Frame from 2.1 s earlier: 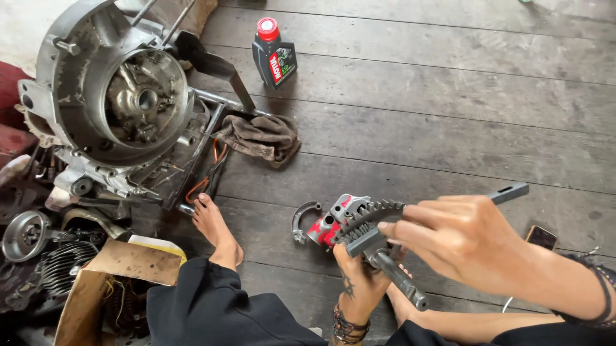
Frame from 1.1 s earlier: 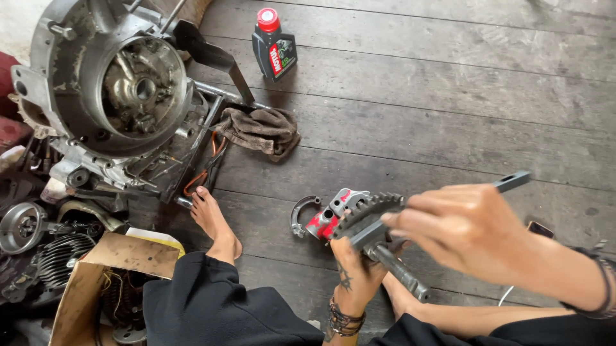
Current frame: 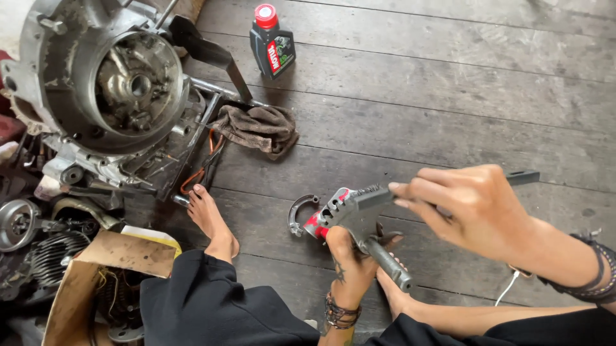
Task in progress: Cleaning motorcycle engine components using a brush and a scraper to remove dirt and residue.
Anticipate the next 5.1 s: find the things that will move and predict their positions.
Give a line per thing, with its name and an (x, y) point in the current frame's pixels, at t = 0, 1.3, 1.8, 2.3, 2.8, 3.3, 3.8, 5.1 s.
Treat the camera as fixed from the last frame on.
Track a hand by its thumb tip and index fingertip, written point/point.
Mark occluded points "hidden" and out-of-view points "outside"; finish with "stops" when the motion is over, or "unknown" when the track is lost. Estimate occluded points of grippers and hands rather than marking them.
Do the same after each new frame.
toothed sector gear on shaft: (364, 229) (369, 227) (347, 218) (331, 231) (314, 240) (349, 251) (305, 274) (360, 261)
dark gray cleaning brush: (445, 189) (426, 208) (441, 200) (411, 233) (396, 239) (402, 260) (449, 219) (453, 209)
left hand: (403, 237)/(382, 238) (396, 242)/(376, 223) (382, 255)/(358, 237) (337, 262)/(325, 194) (319, 247)/(298, 187) (369, 268)/(314, 214) (296, 252)/(301, 202) (349, 239)/(391, 216)
right hand: (396, 208)/(391, 200) (391, 221)/(383, 209) (402, 214)/(396, 207) (381, 244)/(376, 233) (383, 249)/(379, 237) (374, 258)/(388, 260) (413, 231)/(413, 220) (431, 237)/(415, 229)

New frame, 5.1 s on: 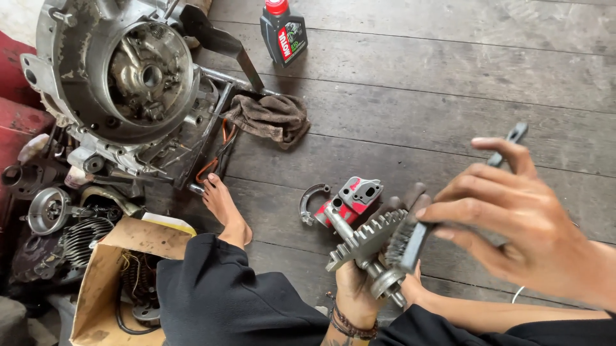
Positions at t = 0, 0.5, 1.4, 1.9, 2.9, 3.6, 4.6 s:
toothed sector gear on shaft: (366, 250) (364, 244) (360, 240) (376, 245) (381, 249) (362, 252) (298, 215)
dark gray cleaning brush: (462, 197) (481, 169) (477, 179) (489, 174) (466, 187) (480, 180) (454, 194)
left hand: (356, 228)/(399, 205) (365, 228)/(395, 200) (346, 240)/(388, 192) (378, 230)/(399, 223) (380, 224)/(402, 209) (357, 232)/(378, 208) (293, 209)/(296, 208)
right hand: (438, 226)/(421, 218) (410, 222)/(411, 213) (404, 224)/(402, 218) (396, 232)/(400, 221) (409, 222)/(394, 219) (419, 213)/(406, 211) (454, 195)/(453, 193)

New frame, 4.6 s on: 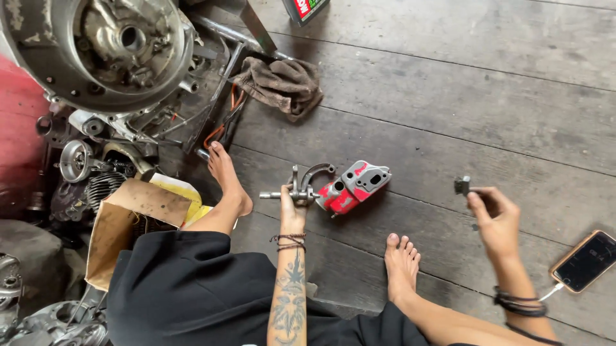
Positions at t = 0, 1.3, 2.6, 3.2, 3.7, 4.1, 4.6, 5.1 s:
toothed sector gear on shaft: (295, 193) (282, 146) (295, 146) stops
dark gray cleaning brush: (469, 195) (420, 224) (423, 155) (414, 159) (412, 164) stops
brown rag: (280, 86) (280, 86) (288, 80) (297, 17) (404, 136) (382, 174) (375, 181) (389, 211)
red and silver metal housing: (353, 187) (353, 187) (353, 187) (353, 187) (353, 187) (353, 187) (354, 180) (363, 171)
left hand: (293, 185)/(296, 185) (285, 154)/(293, 135) (296, 101)/(292, 60) (244, 4)/outside (377, 109)/(397, 88) (369, 207)/(346, 162) (358, 196)/(347, 162) (365, 191)/(341, 158)
right hand: (468, 197)/(467, 195) (409, 226)/(404, 228) (423, 165)/(416, 147) (425, 175)/(411, 158) (433, 214)/(452, 116) (382, 192)/(383, 165) (364, 184)/(361, 161) (399, 195)/(403, 185)

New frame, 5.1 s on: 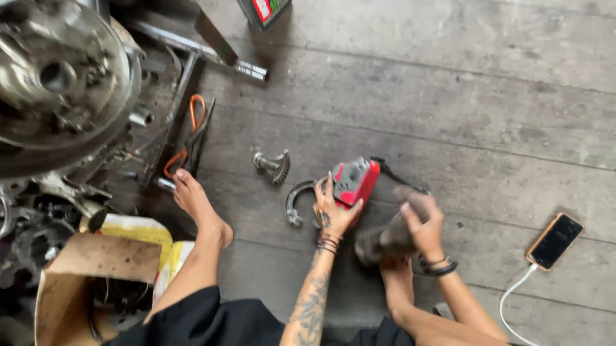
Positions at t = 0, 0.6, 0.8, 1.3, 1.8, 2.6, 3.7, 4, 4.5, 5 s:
dark gray cleaning brush: (398, 178) (398, 178) (398, 178) (398, 178) (398, 178) (398, 178) (398, 178) (398, 178) (401, 180) (362, 199)
brown rag: (393, 234) (371, 207) (362, 206) (366, 203) (355, 207) (355, 220) (347, 69) (331, 92) stops
red and silver metal housing: (352, 187) (345, 196) (341, 193) (344, 193) (344, 189) (350, 192) (346, 192) (347, 194) (350, 194) (345, 193)
left hand: (358, 207)/(328, 176) (328, 192)/(332, 186) (326, 191)/(320, 175) (330, 194)/(328, 182) (328, 193)/(327, 180) (330, 191)/(330, 177) (330, 187)/(325, 178) (332, 191)/(325, 179) (347, 205)/(320, 178) (341, 212)/(322, 183)
right hand: (396, 211)/(399, 201) (368, 195)/(373, 179) (356, 196)/(362, 180) (336, 184)/(332, 170) (343, 196)/(337, 191) (346, 221)/(345, 215) (366, 69)/(360, 40) (372, 132)/(372, 119) (400, 186)/(406, 181) (368, 207)/(361, 184)

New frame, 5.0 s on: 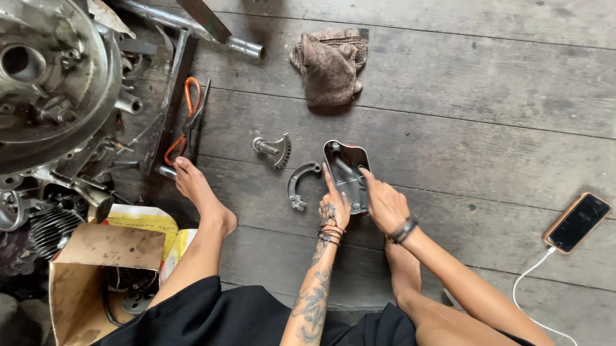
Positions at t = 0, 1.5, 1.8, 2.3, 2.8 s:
dark gray cleaning brush: (364, 185) (350, 338) outside outside (343, 339)
red and silver metal housing: (347, 177) (222, 173) (267, 212) (327, 263) (326, 256)
left hand: (343, 197)/(323, 167) (182, 171)/(173, 167) (206, 220)/(217, 213) (278, 267)/(323, 234) (283, 261)/(321, 221)
right hand: (371, 192)/(363, 168) (304, 290)/(311, 208) (352, 342)/(301, 330) (400, 313)/(343, 286) (395, 330)/(366, 303)

